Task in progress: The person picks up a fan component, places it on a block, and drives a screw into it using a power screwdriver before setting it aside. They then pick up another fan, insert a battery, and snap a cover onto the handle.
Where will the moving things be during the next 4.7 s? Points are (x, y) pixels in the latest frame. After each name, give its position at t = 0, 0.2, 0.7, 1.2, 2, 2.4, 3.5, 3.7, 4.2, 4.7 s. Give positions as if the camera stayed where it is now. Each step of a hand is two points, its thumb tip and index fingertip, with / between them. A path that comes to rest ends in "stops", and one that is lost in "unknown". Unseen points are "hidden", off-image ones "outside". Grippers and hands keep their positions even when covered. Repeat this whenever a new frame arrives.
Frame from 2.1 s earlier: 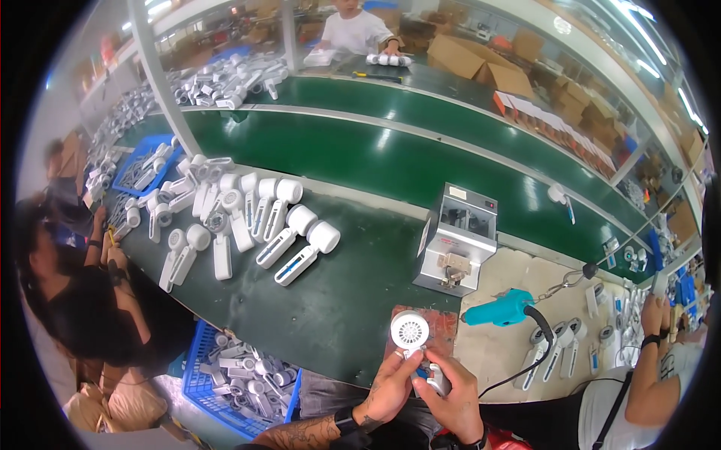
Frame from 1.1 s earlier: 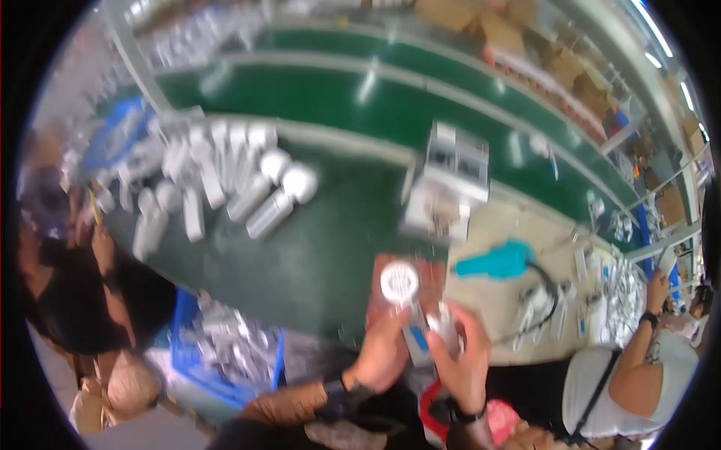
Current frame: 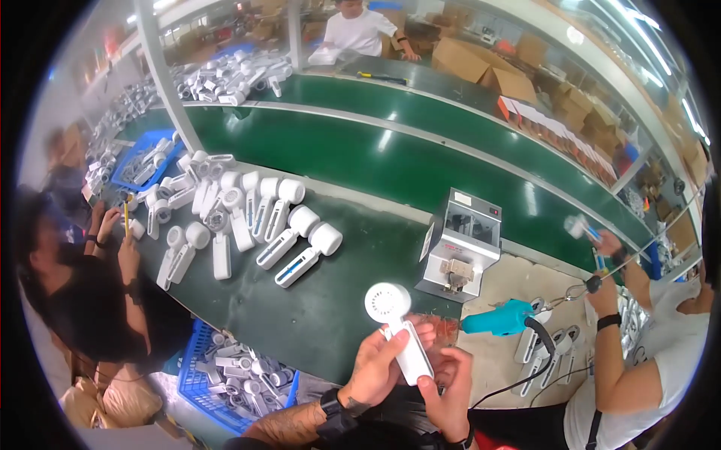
white handheld fan: (399, 328) (393, 326) (377, 316) (376, 316) (427, 337) (441, 349) (434, 353) stops
white fan handle cover: (412, 353) (407, 351) (387, 340) (385, 343) hidden hidden hidden hidden hidden hidden
teal power screwdriver: (499, 319) (499, 319) (499, 319) (499, 319) (515, 342) (520, 359) (509, 351) (501, 341) stops
left hand: (405, 334)/(417, 320) (397, 326)/(410, 314) (370, 316)/(386, 298) (374, 326)/(390, 305) (431, 351)/(427, 332) (439, 356)/(445, 334) (431, 359)/(441, 342) (428, 361)/(437, 340) (428, 361)/(429, 347) (431, 360)/(440, 342)
right hand: (418, 375)/(438, 353) (410, 374)/(410, 369) (391, 362)/(400, 361) (387, 372)/(401, 363) (502, 341)/(504, 320) (512, 362)/(510, 337) (528, 374)/(490, 332) (521, 362)/(482, 324) (510, 358)/(476, 322) (508, 357)/(474, 318)

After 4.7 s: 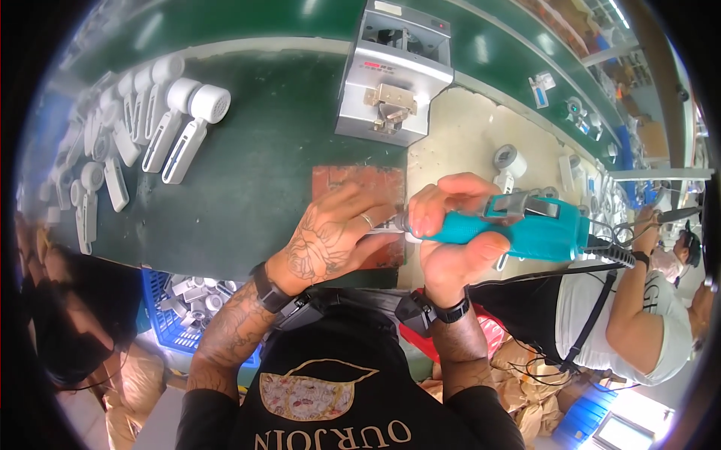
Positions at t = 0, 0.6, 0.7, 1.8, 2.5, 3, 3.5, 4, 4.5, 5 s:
white handheld fan: (385, 225) (384, 226) (384, 226) (386, 228) (382, 230) (400, 205) (390, 205) (397, 206) (398, 205) (387, 205)
teal power screwdriver: (504, 226) (501, 228) (501, 229) (512, 243) (508, 239) (563, 174) (470, 75) (504, 166) (489, 153) (467, 72)
left hand: (385, 238)/(392, 212) (378, 233)/(376, 213) (378, 234)/(377, 214) (388, 243)/(378, 228) (387, 245)/(390, 221) (397, 219)/(399, 194) (393, 223)/(401, 186) (392, 218)/(398, 186) (392, 216)/(397, 184) (384, 216)/(399, 187)
right hand: (509, 251)/(439, 175) (508, 256)/(439, 171) (507, 255)/(438, 171) (511, 274)/(437, 179) (483, 264)/(437, 190) (565, 180)/(495, 125) (436, 65)/(418, 69) (496, 163)/(454, 136) (463, 153)/(436, 150) (441, 58)/(418, 63)

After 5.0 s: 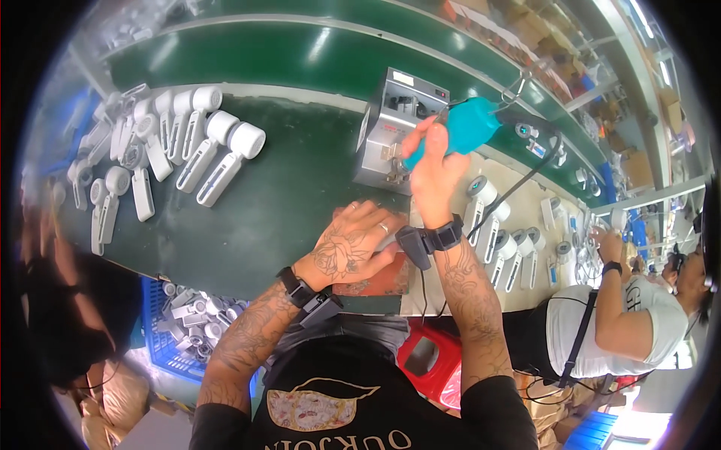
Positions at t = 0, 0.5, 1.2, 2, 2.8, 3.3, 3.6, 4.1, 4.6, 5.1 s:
white handheld fan: (391, 240) (403, 237) (395, 237) (244, 160) (246, 168) stops
teal power screwdriver: (456, 133) (494, 223) (481, 220) (508, 302) (508, 295) (503, 243) (489, 235) (490, 234) (490, 234) (498, 228)
white handheld fan: (475, 201) (475, 201) (475, 201) (475, 201) (444, 233) (404, 251) stops
left hand: (389, 247)/(402, 224) (393, 244)/(403, 223) (388, 242)/(402, 221) (297, 188)/(294, 169) (434, 240)/(437, 224) (401, 261)/(405, 240) (400, 261)/(402, 239) (397, 262)/(392, 248) (400, 269)/(388, 252) (400, 259)/(404, 235)
right hand: (438, 122)/(421, 125) (495, 224)/(455, 199) (455, 225)/(435, 215) (506, 316)/(476, 279) (493, 298)/(477, 272) (501, 253)/(461, 216) (482, 244)/(448, 208) (478, 241)/(443, 199) (471, 246)/(443, 199) (495, 233)/(458, 209)

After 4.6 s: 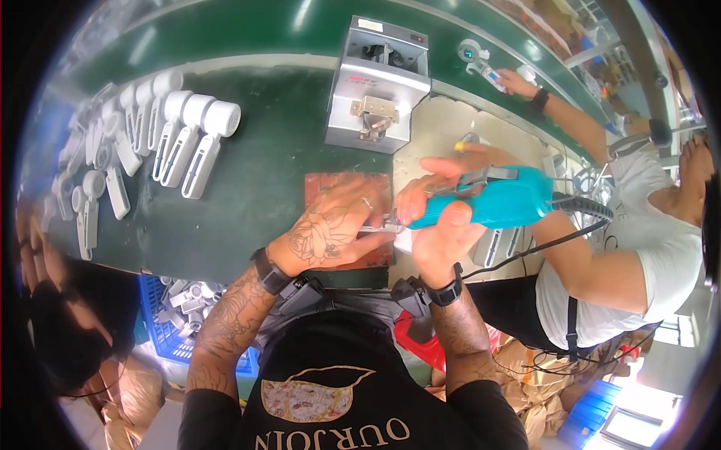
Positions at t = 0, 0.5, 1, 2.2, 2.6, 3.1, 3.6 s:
teal power screwdriver: (482, 200) (492, 193) (438, 68) (484, 151) (470, 153) (461, 161) (441, 78)
white handheld fan: (381, 227) (381, 222) (368, 208) (384, 208) (382, 202) (385, 214) (373, 207)
left hand: (383, 239)/(369, 221) (383, 228)/(386, 200) (381, 219)/(388, 184) (380, 223)/(386, 187) (378, 218)/(385, 182) (384, 224)/(384, 193) (376, 215)/(389, 184)
right hand: (456, 217)/(425, 158) (487, 199)/(443, 169) (405, 60)/(392, 68) (458, 138)/(429, 131) (436, 148)/(417, 153) (434, 153)/(421, 156) (409, 69)/(395, 74)

